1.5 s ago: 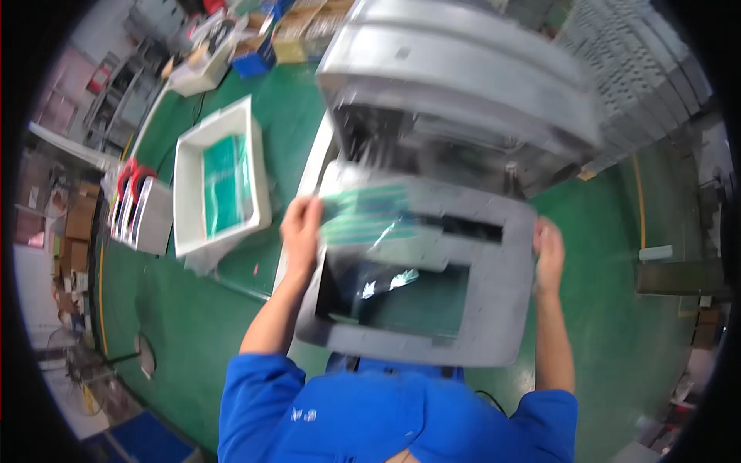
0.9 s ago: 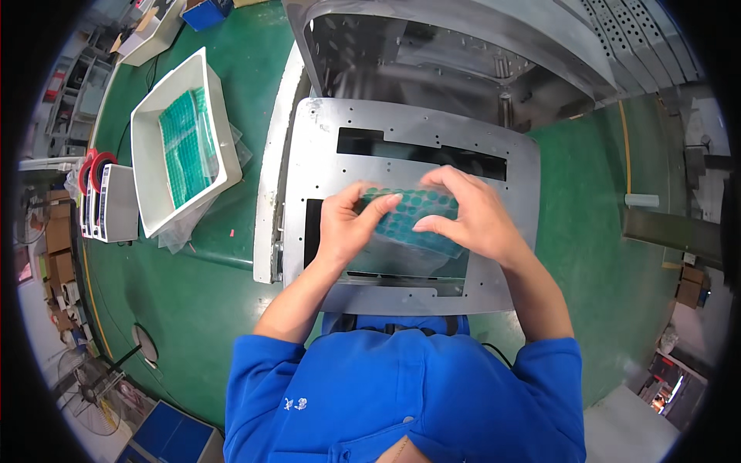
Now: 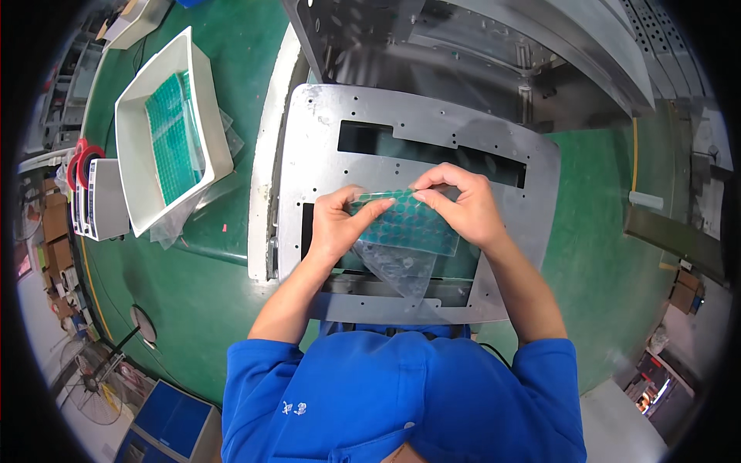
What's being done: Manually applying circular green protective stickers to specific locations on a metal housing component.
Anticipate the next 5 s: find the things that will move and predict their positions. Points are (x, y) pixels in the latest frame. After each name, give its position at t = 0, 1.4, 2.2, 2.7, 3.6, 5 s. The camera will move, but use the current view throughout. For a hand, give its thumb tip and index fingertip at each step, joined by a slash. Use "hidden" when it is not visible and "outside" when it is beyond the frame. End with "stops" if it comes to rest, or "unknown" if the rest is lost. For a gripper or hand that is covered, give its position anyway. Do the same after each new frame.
sheet of green dot stickers: (405, 223) (272, 74) (368, 251) (363, 250) (392, 251) (379, 260)
round green sticker: (413, 190) hidden (403, 126) stops
left hand: (386, 203)/(376, 208) (197, 50)/(193, 48) (342, 234)/(335, 234) (336, 234)/(331, 236) (374, 237)/(371, 237) (357, 247)/(354, 244)
right hand: (422, 195)/(423, 189) (416, 123)/(416, 123) (412, 123)/(413, 123) (412, 124)/(422, 113) (461, 182)/(460, 182) (429, 220)/(429, 207)

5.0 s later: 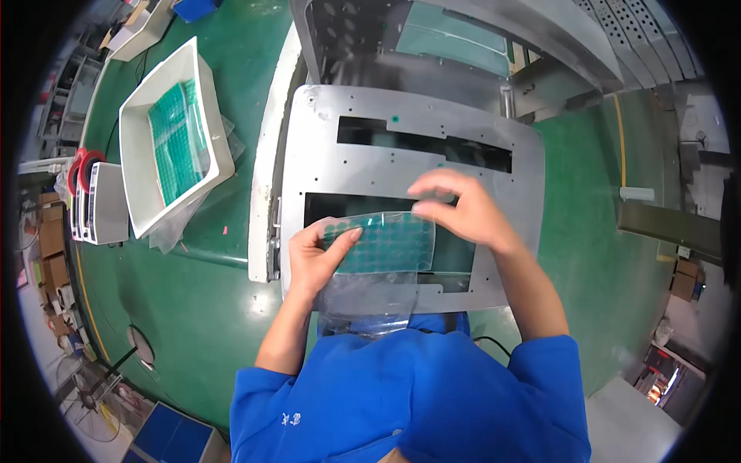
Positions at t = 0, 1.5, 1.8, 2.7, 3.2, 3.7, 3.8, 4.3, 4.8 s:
sheet of green dot stickers: (379, 243) (382, 245) (382, 246) (382, 250) (412, 263) (420, 265) (409, 256) stops
round green sticker: hidden hidden hidden hidden (462, 253) (470, 259) (502, 250) (495, 246) (494, 245)
right hand: (424, 202)/(423, 190) (435, 189)/(434, 189) (433, 188)/(434, 188) (429, 235)/(427, 223) (455, 255)/(458, 253) (466, 262)/(470, 258) (491, 254)/(494, 250) (493, 247)/(495, 244) (492, 248)/(495, 245)

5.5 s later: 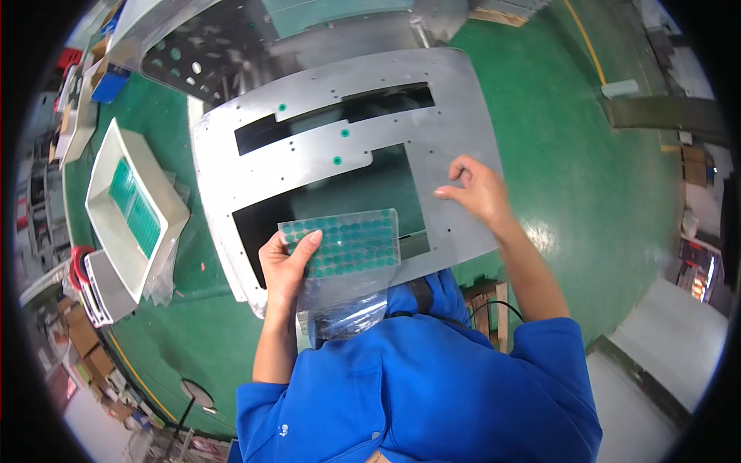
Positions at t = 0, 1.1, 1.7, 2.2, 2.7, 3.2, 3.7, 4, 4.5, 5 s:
sheet of green dot stickers: (340, 243) (337, 332) (336, 322) (330, 319) (323, 316) (314, 319) (290, 330) (281, 322) (284, 311) (286, 311)
round green sticker: hidden (369, 325) (362, 308) (370, 271) (370, 269) (370, 269) (370, 269) (370, 269) hidden hidden
round green sticker: hidden hidden hidden hidden hidden hidden (265, 326) (256, 315) (253, 256) (248, 245)
left hand: (317, 234)/(313, 232) (318, 323)/(314, 317) (318, 315)/(313, 308) unknown
right hand: (448, 193)/(457, 179) (383, 312)/(382, 309) (383, 300)/(383, 298) (387, 258)/(385, 257) (385, 256)/(384, 255) (385, 238)/(386, 228) (286, 315)/(279, 308) (279, 302)/(273, 301) (263, 237)/(262, 235) (261, 233)/(262, 230)

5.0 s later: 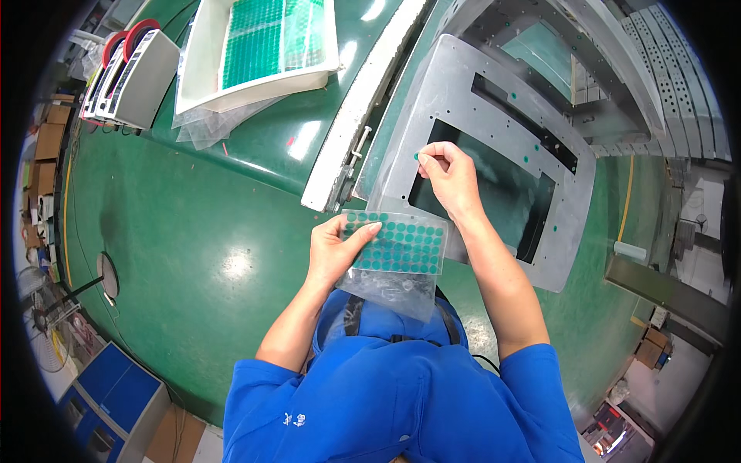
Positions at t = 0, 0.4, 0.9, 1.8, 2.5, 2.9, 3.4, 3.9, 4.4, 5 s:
sheet of green dot stickers: (395, 243) (398, 243) (398, 253) (397, 273) outside outside outside (546, 96) (478, 227) (413, 319)
gray metal housing: (486, 166) (486, 166) (486, 166) (509, 184) (519, 115) (519, 102) (536, 38) (550, 50) stops
right hand: (422, 157)/(422, 156) (420, 158)/(421, 156) (420, 157)/(424, 150) (484, 244)/(496, 254) (584, 200)/(571, 185) (580, 186)/(569, 174) (583, 130)/(577, 120) (429, 386)/(428, 386) outside outside

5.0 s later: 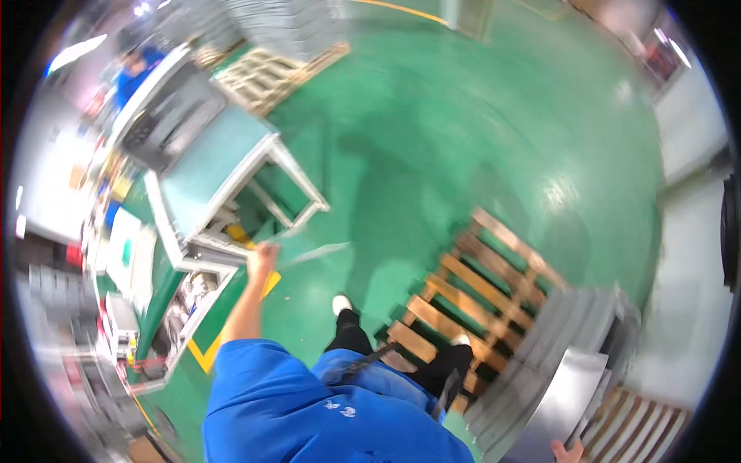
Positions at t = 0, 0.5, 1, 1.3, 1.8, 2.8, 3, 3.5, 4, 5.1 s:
sheet of green dot stickers: (284, 237) (176, 327) (140, 234) (162, 165) (173, 167) (189, 172) stops
gray metal housing: (562, 405) (232, 194) (203, 166) (210, 174) stops
round green sticker: hidden hidden hidden hidden (164, 163) (201, 159) (201, 160) (202, 160) (201, 160) (194, 158)
left hand: (276, 246)/(268, 252) (172, 340)/(172, 337) (130, 256)/(130, 255) (156, 174)/(157, 175) (171, 171)/(173, 175) (184, 176)/(188, 181) stops
right hand: (554, 443)/(570, 431) (247, 230)/(258, 188) (210, 196)/(205, 184) (162, 140)/(159, 135) (170, 161)/(171, 161) (204, 157)/(205, 157) (205, 157)/(206, 157) (205, 157)/(206, 157) (204, 157)/(206, 157) (204, 157)/(198, 159)

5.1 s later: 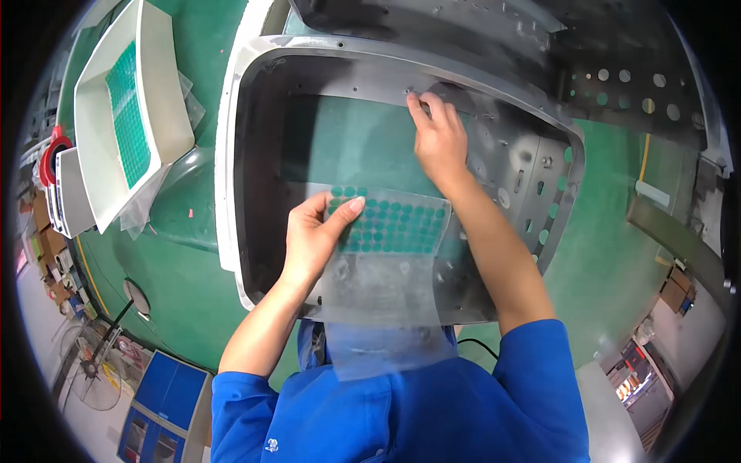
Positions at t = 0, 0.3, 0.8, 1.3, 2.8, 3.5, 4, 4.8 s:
sheet of green dot stickers: (388, 223) (403, 244) (423, 257) (412, 237) (425, 286) (360, 386) (387, 337) (385, 337)
round green sticker: hidden (397, 215) (415, 217) (473, 165) (480, 169) stops
round green sticker: hidden hidden hidden hidden hidden (337, 362) (398, 217) (395, 197)
left hand: (359, 201)/(357, 211) (381, 218)/(380, 211) (400, 223)/(396, 224) (380, 205)/(377, 215) (377, 248)/(375, 248) (333, 362)/(337, 352) (345, 314)/(347, 307) (346, 310)/(346, 304)
right hand: (425, 124)/(412, 107) (413, 220)/(408, 212) (428, 223)/(431, 219) (479, 168)/(478, 166) (477, 164)/(486, 155) (348, 365)/(347, 359) (400, 224)/(399, 221) (404, 198)/(404, 196)

